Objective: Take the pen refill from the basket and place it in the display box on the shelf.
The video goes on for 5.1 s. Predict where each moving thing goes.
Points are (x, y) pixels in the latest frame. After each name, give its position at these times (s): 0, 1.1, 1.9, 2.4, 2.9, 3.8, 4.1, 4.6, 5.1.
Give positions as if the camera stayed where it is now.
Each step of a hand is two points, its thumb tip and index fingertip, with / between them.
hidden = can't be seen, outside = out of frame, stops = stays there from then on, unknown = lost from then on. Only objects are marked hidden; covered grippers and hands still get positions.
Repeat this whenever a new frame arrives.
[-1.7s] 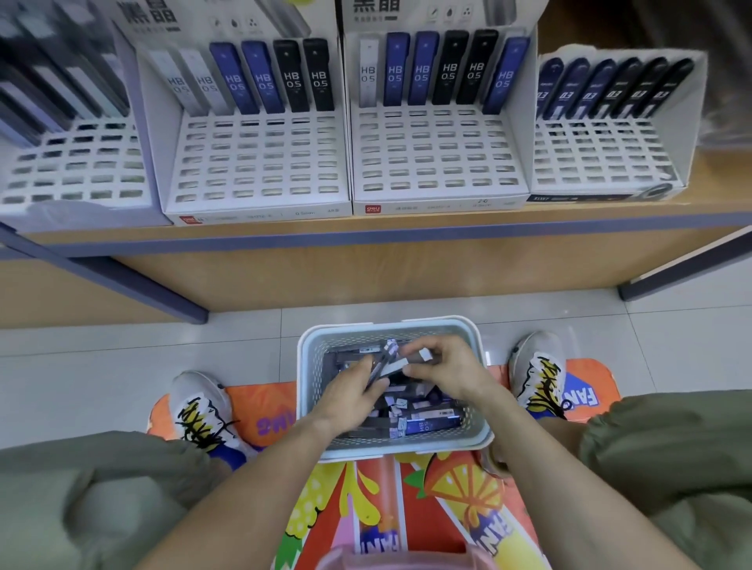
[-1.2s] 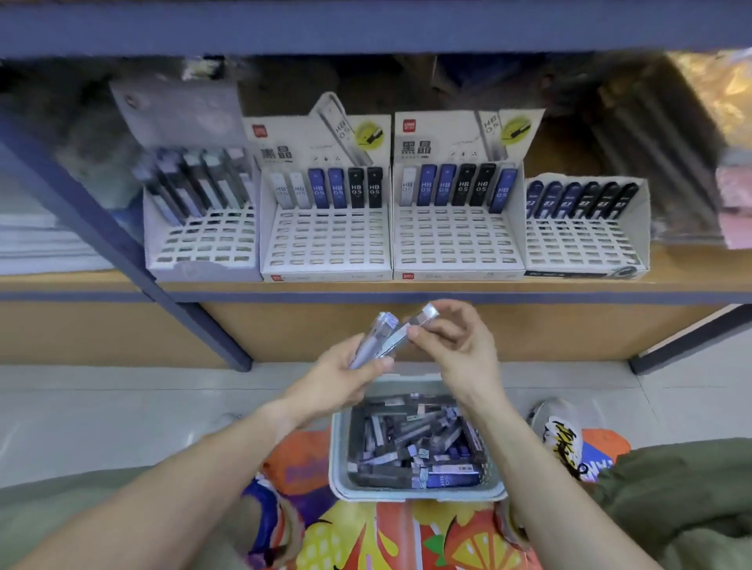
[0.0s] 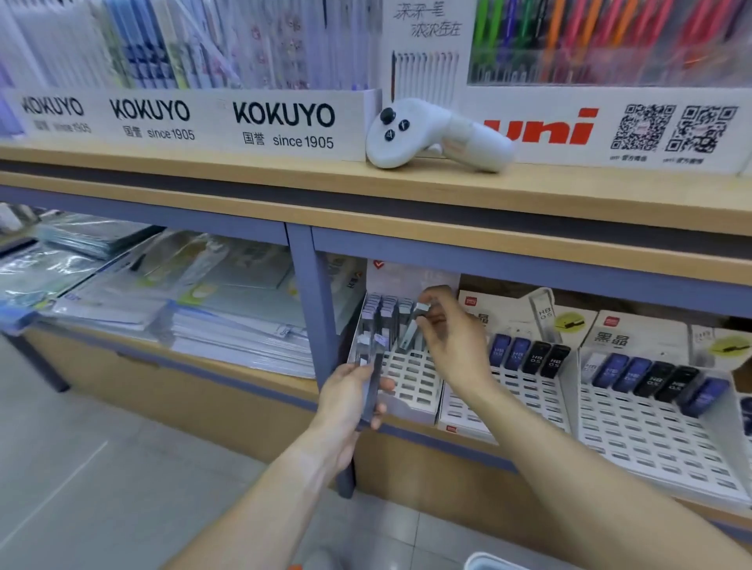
pen refill case with lavender cap: (372, 378) (394, 360) (391, 335) (384, 340) (383, 336) (383, 336) (383, 336) (383, 336) hidden
pen refill case with pale cap: (362, 360) (368, 366) (362, 382) (369, 376) (414, 354) (429, 332) hidden hidden hidden
left hand: (371, 366)/(377, 369) (380, 366)/(381, 368) (362, 378)/(373, 370) (372, 383)/(368, 366) (405, 373)/(402, 352) (391, 384)/(399, 366) (400, 375)/(409, 360) outside outside
right hand: (421, 320)/(421, 302) (404, 334)/(418, 316) (401, 322)/(402, 307) (394, 332)/(385, 310) (418, 347)/(432, 318) (429, 337)/(426, 316) (440, 356)/(440, 331) outside outside

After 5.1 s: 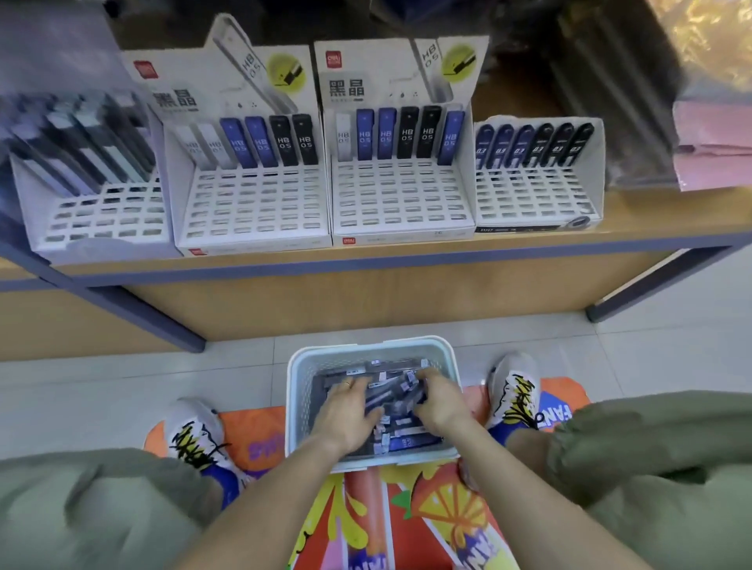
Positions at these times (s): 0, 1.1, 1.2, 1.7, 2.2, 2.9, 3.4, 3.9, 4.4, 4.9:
pen refill case with pale green cap: hidden hidden hidden (390, 359) (287, 276) (40, 124) (38, 133) (36, 129) (45, 147) hidden
pen refill case with lavender cap: hidden hidden hidden (376, 367) (244, 294) (17, 230) (18, 222) (23, 213) (19, 207) (13, 184)
pen refill case with lavender cap: hidden hidden hidden hidden (229, 310) (28, 259) (25, 252) (24, 240) (12, 228) outside
left hand: (382, 406)/(368, 374) (378, 402)/(375, 388) (376, 399)/(373, 390) (383, 375)/(385, 363) (272, 277)/(299, 284) (39, 200)/(67, 208) (38, 213)/(63, 203) (39, 211)/(61, 199) (49, 215)/(27, 204) (15, 199)/(36, 191)
right hand: (420, 407)/(418, 375) (389, 394)/(383, 382) (391, 395)/(382, 380) (394, 352)/(397, 337) (312, 248)/(327, 210) (62, 96)/(56, 61) (60, 115)/(26, 85) (51, 114)/(14, 83) (57, 135)/(25, 109) (52, 135)/(33, 91)

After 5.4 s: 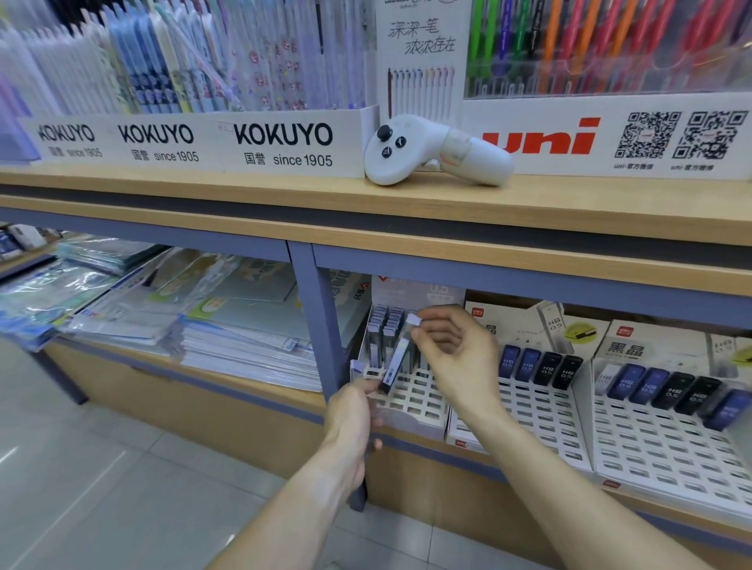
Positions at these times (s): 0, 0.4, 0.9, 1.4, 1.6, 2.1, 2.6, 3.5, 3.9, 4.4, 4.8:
pen refill case with lavender cap: (399, 351) (377, 350) (378, 350) (371, 351) (371, 351) (371, 351) (371, 351) (371, 351) (371, 351) hidden hidden
pen refill case with lavender cap: (357, 378) (353, 391) (357, 403) (366, 390) (382, 387) (402, 342) (395, 352) (390, 359) (390, 359) hidden hidden
left hand: (371, 385)/(380, 384) (355, 389)/(378, 387) (356, 389)/(360, 381) (372, 386)/(363, 375) (374, 380)/(382, 374) (367, 374)/(371, 364) (363, 385)/(367, 375) (487, 456)/(488, 441) outside outside outside
right hand: (413, 331)/(419, 318) (390, 338)/(386, 327) (390, 339)/(384, 328) (390, 354)/(371, 324) (396, 360)/(397, 333) (416, 329)/(423, 313) (405, 345)/(402, 328) (510, 499)/(515, 470) outside outside outside

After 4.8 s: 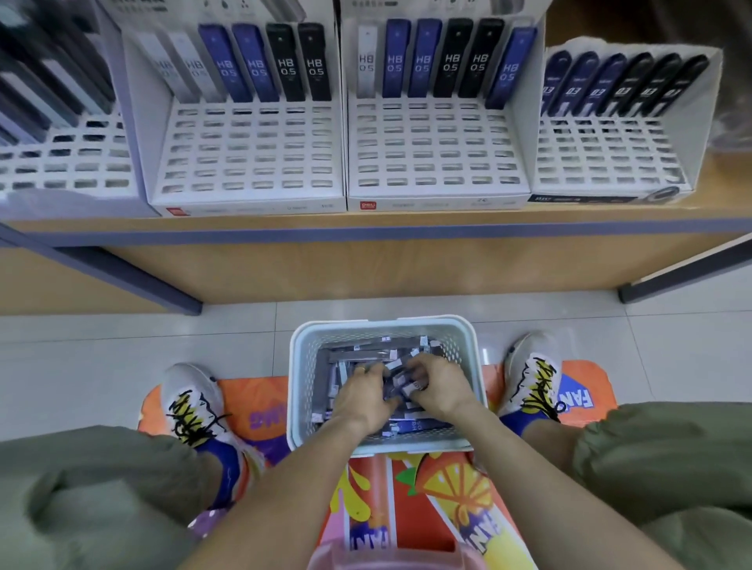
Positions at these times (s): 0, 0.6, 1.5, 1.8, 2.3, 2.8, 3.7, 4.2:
pen refill case with light blue cap: hidden hidden (395, 346) (400, 329) (345, 278) outside outside outside
pen refill case with pale blue label: hidden hidden hidden hidden (300, 319) outside outside outside
pen refill case with pink cap: hidden hidden hidden hidden (322, 278) outside outside outside
left hand: (399, 396)/(387, 372) (372, 374)/(361, 340) (372, 359)/(365, 352) (392, 345)/(385, 349) (330, 265)/(355, 275) outside outside outside
right hand: (416, 393)/(408, 371) (401, 353)/(416, 349) (387, 353)/(386, 341) (403, 316)/(408, 315) (354, 245)/(383, 208) outside outside (22, 56)/outside

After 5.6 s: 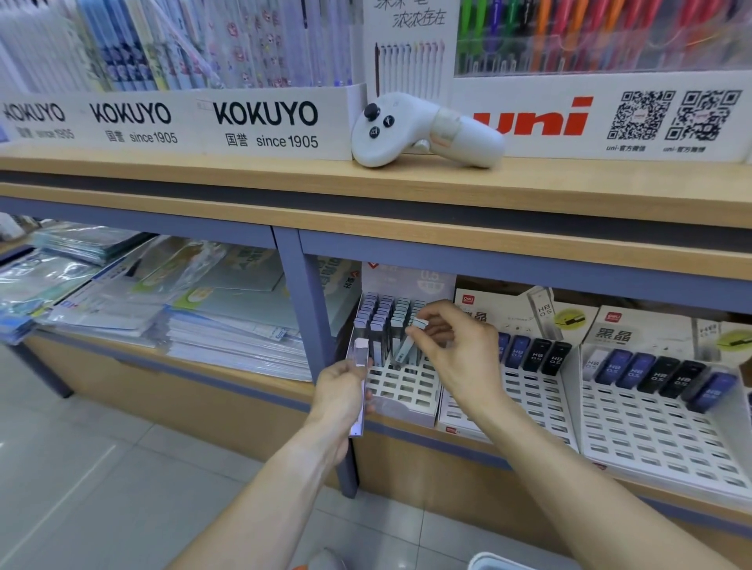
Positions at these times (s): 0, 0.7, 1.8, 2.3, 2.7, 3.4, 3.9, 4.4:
pen refill case with pink cap: (358, 387) (368, 381) (442, 328) (435, 331) (436, 333) (428, 326) hidden hidden
left hand: (360, 366)/(368, 361) (374, 374)/(368, 359) (405, 376)/(408, 360) (405, 376)/(408, 361) (413, 370)/(416, 358) outside outside outside
right hand: (409, 330)/(417, 319) (403, 338)/(394, 318) (455, 316)/(454, 299) (445, 326)/(442, 311) (448, 341)/(445, 309) outside outside outside

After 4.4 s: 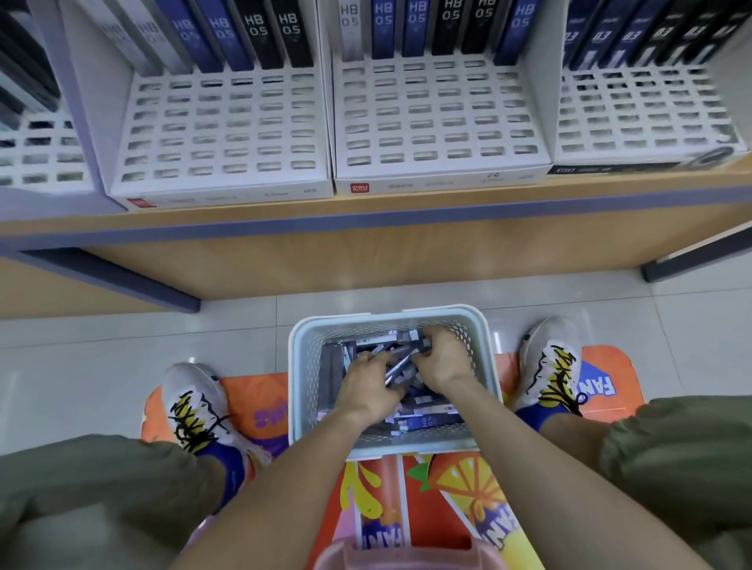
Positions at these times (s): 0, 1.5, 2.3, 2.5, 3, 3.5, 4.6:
pen refill case with light blue cap: hidden (356, 330) outside outside outside outside outside
pen refill case with pale blue label: hidden (339, 328) outside outside outside outside outside
left hand: (404, 385)/(395, 360) (368, 341)/(358, 354) outside outside outside outside outside
right hand: (422, 356)/(416, 344) (377, 300)/(370, 276) outside outside outside outside outside

